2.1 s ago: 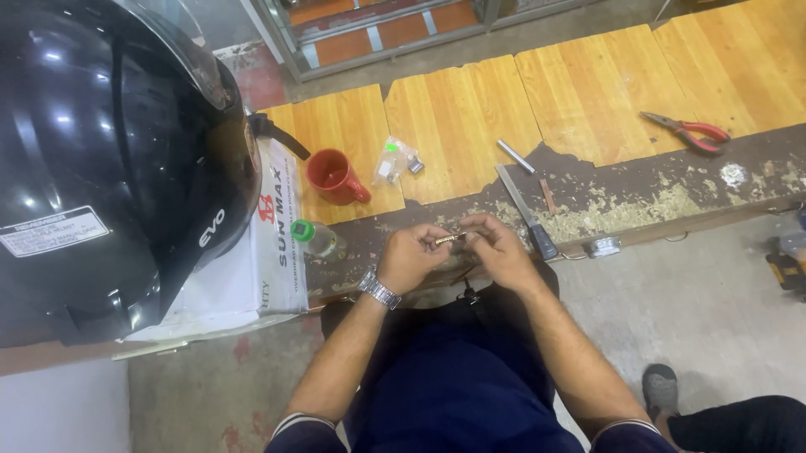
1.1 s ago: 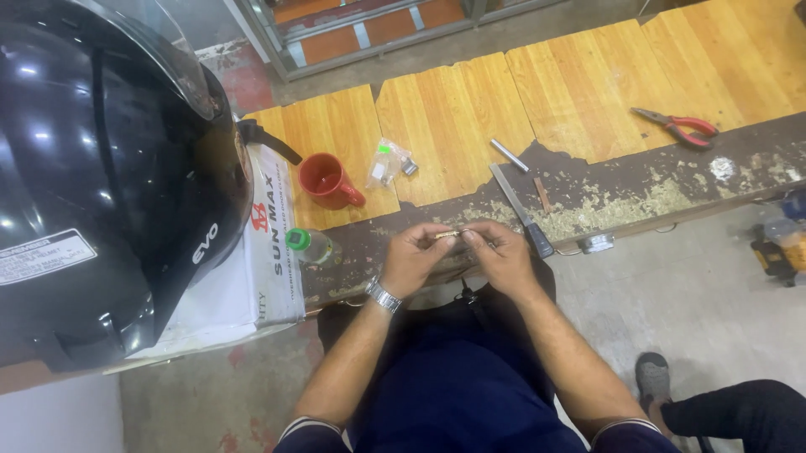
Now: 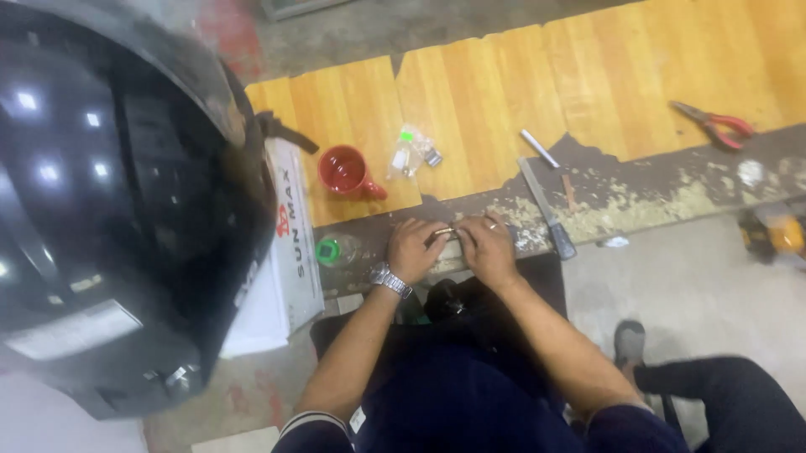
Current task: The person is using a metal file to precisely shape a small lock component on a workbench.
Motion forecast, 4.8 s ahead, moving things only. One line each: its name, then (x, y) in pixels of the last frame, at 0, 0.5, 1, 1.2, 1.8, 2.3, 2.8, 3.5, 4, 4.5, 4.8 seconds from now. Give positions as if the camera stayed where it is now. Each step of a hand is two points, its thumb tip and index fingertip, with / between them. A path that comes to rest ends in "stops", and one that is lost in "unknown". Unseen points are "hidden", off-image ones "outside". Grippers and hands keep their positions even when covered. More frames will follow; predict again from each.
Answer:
small brass lock cylinder: (443, 232) (434, 236) (434, 236) (436, 237) (436, 239) (423, 233) (401, 237) (408, 239) stops
left hand: (447, 238)/(446, 229) (437, 244)/(439, 235) (436, 245)/(437, 235) (438, 246)/(439, 236) (440, 248)/(442, 238) (430, 238)/(429, 228) (406, 241)/(403, 233) (411, 244)/(408, 236) stops
right hand: (458, 235)/(456, 233) (457, 236)/(455, 235) (463, 236)/(458, 233) (458, 239)/(454, 236) (453, 240)/(451, 238) (446, 235)/(440, 226) (443, 229)/(436, 222) (434, 234)/(433, 228) (435, 230)/(434, 224) (441, 230)/(442, 228) (438, 230)/(434, 233)

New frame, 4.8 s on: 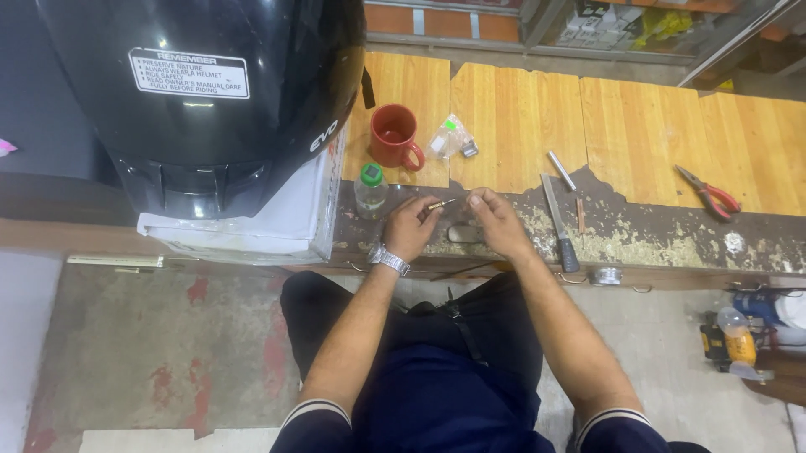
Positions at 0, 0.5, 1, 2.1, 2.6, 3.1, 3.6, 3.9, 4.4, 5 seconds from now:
right hand: (471, 199)/(463, 205) (486, 207)/(483, 212) (488, 199)/(488, 198) (506, 208)/(499, 200) (493, 204)/(485, 202) (489, 205)/(486, 202) (496, 204)/(492, 199) (494, 201)/(484, 198) (489, 204)/(486, 202) (493, 195)/(495, 197)

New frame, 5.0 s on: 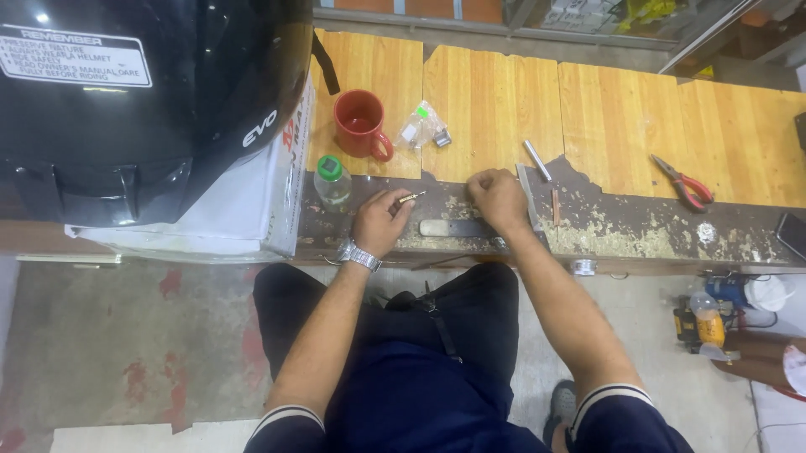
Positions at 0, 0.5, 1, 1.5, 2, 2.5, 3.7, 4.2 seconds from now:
right hand: (466, 188)/(468, 189) (487, 182)/(482, 176) (477, 186)/(470, 187) (465, 186)/(470, 186) (463, 193)/(476, 179) (466, 195)/(476, 192) (413, 201)/(413, 195) (416, 205)/(414, 196)

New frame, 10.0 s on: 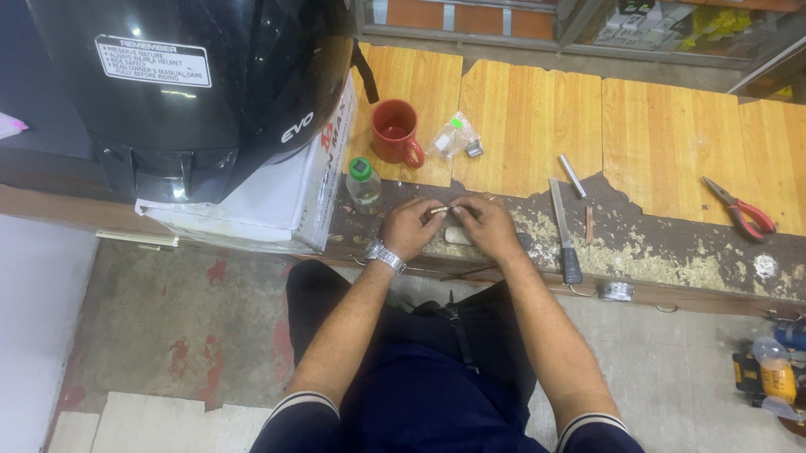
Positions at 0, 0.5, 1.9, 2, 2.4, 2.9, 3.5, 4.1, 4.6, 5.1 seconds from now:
thin silver metal pin: hidden hidden hidden hidden hidden hidden hidden hidden (450, 206) (466, 191)
right hand: (457, 210)/(452, 206) (456, 210)/(452, 204) (469, 210)/(462, 205) (469, 209)/(462, 204) (470, 208)/(463, 203) (462, 211)/(456, 206) (453, 214)/(450, 210) (452, 214)/(450, 209) (458, 209)/(455, 202) (480, 192)/(476, 185)

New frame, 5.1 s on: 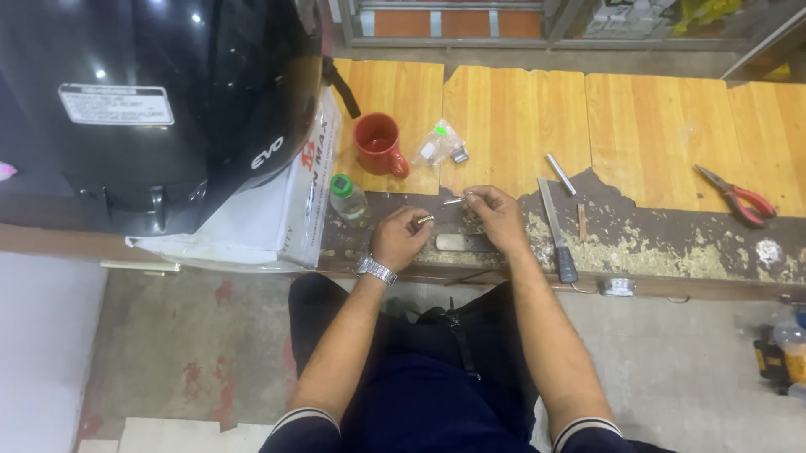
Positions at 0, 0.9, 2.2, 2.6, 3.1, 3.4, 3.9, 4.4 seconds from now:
small brass lock cylinder: (424, 219) (451, 198) hidden hidden hidden hidden hidden hidden
thin silver metal pin: (453, 200) (472, 186) (465, 193) (464, 192) (463, 195) (462, 194) (458, 196) (453, 218)
left hand: (430, 225)/(429, 217) (452, 206)/(454, 198) (463, 199)/(463, 178) (463, 199)/(465, 188) (463, 198)/(462, 193) (464, 199)/(459, 193) (467, 205)/(457, 198) (448, 226)/(451, 223)
right hand: (468, 199)/(464, 193) (491, 188)/(489, 183) (480, 192)/(478, 186) (480, 194)/(476, 188) (478, 194)/(475, 187) (478, 194)/(473, 188) (477, 187)/(478, 182) (474, 256)/(473, 246)

